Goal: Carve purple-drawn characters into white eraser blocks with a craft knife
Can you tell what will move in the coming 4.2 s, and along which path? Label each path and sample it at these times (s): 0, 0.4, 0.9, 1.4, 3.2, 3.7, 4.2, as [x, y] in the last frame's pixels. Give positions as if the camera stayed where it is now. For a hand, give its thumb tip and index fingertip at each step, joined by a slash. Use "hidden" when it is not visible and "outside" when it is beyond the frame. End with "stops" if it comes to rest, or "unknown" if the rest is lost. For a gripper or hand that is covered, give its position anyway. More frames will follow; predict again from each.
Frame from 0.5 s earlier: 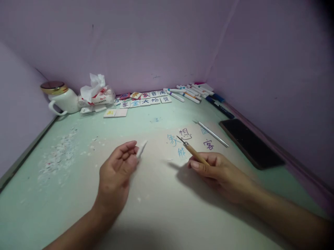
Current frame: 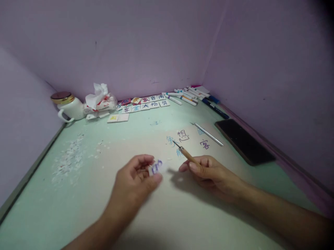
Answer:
white eraser block with purple character 助: [156, 168] [182, 162] [198, 140] [247, 112] hidden hidden hidden
wooden-handled carving knife: [188, 156] [192, 150] [216, 133] [279, 110] hidden hidden hidden
left hand: [159, 173]/[152, 161] [192, 239]/[186, 200] [111, 151]/[107, 138] [269, 212]/[243, 178] [135, 165]/[133, 149] [112, 165]/[110, 149] [98, 157]/[94, 144]
right hand: [189, 164]/[182, 173] [186, 161]/[194, 169] [204, 139]/[213, 149] [253, 115]/[259, 130] unknown

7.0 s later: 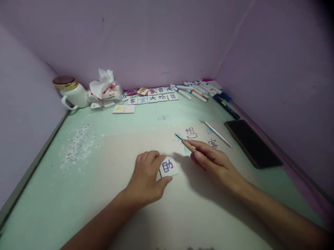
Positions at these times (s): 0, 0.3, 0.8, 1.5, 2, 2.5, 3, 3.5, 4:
wooden-handled carving knife: [194, 150] [193, 150] [188, 153] [193, 151] [199, 153] [208, 159] [208, 173] [208, 168] [207, 164]
right hand: [194, 153]/[184, 141] [192, 155]/[186, 143] [188, 157]/[185, 150] [193, 154]/[186, 146] [195, 170]/[191, 147] [211, 156]/[197, 158] [193, 173]/[185, 172] [184, 168]/[182, 162] [181, 165]/[181, 165]

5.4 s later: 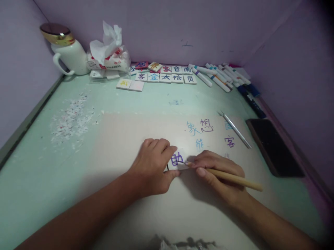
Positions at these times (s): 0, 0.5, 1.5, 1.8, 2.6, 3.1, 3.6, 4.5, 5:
white eraser block with purple character 助: [177, 159] [179, 163] [180, 167] stops
wooden-handled carving knife: [220, 174] [222, 167] [220, 168] [218, 163] [214, 161] [212, 171] [218, 166] [211, 155] [207, 150]
left hand: [178, 170]/[177, 154] [178, 173]/[179, 155] [179, 178]/[179, 160] stops
right hand: [197, 170]/[192, 169] [199, 166]/[196, 161] [200, 167]/[193, 166] [197, 164]/[193, 165] [194, 166]/[191, 163] [197, 172]/[192, 169] [200, 168]/[195, 166] [193, 162]/[190, 158] [194, 160]/[193, 159]

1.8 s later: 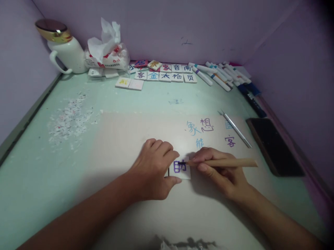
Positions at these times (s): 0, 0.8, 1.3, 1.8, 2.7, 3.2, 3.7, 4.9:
wooden-handled carving knife: [219, 163] [215, 161] [213, 171] [219, 167] [211, 155] [208, 150] [219, 153] [217, 199]
right hand: [198, 164]/[193, 165] [194, 166]/[191, 163] [197, 173]/[192, 170] [200, 169]/[196, 166] [193, 162]/[190, 158] [194, 160]/[193, 159] [206, 157]/[201, 156] [192, 181]/[187, 183]

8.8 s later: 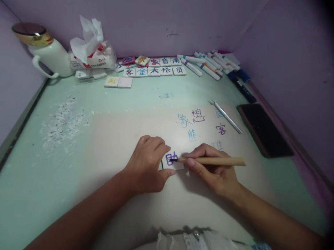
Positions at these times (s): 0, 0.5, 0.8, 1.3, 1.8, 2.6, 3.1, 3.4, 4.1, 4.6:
wooden-handled carving knife: [209, 160] [208, 171] [209, 175] [206, 187] [208, 176] [210, 154] [216, 148] [212, 151] [207, 153] [223, 147]
left hand: [173, 168]/[170, 153] [176, 171]/[169, 152] [173, 171]/[173, 149] [170, 167]/[173, 149] [172, 167]/[172, 151] [173, 170]/[172, 150] [169, 158]/[173, 159] [169, 157]/[174, 162] [159, 148]/[164, 153] [181, 173]/[167, 148]
right hand: [186, 161]/[190, 162] [184, 165]/[189, 170] [185, 167]/[190, 172] [184, 174]/[184, 180] [182, 168]/[188, 175] [195, 157]/[198, 157] [201, 143]/[202, 148] [192, 146]/[196, 150] [187, 149]/[189, 151] [204, 144]/[205, 150]

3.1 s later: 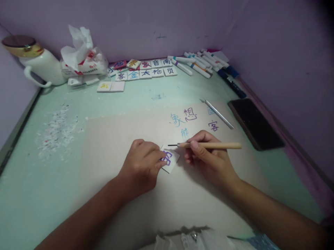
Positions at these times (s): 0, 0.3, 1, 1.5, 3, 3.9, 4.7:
wooden-handled carving knife: [206, 145] [202, 148] [198, 150] [212, 143] [198, 162] [206, 137] [211, 132]
left hand: [162, 158]/[166, 159] [163, 157]/[168, 162] [152, 149]/[157, 153] [175, 172]/[161, 149] [166, 169]/[166, 150] [157, 165]/[162, 140] [165, 163]/[161, 146]
right hand: [190, 141]/[193, 146] [183, 145]/[187, 148] [179, 148]/[181, 150] [194, 142]/[195, 147] [179, 165]/[175, 165] [197, 134]/[195, 139] [207, 125]/[200, 131]

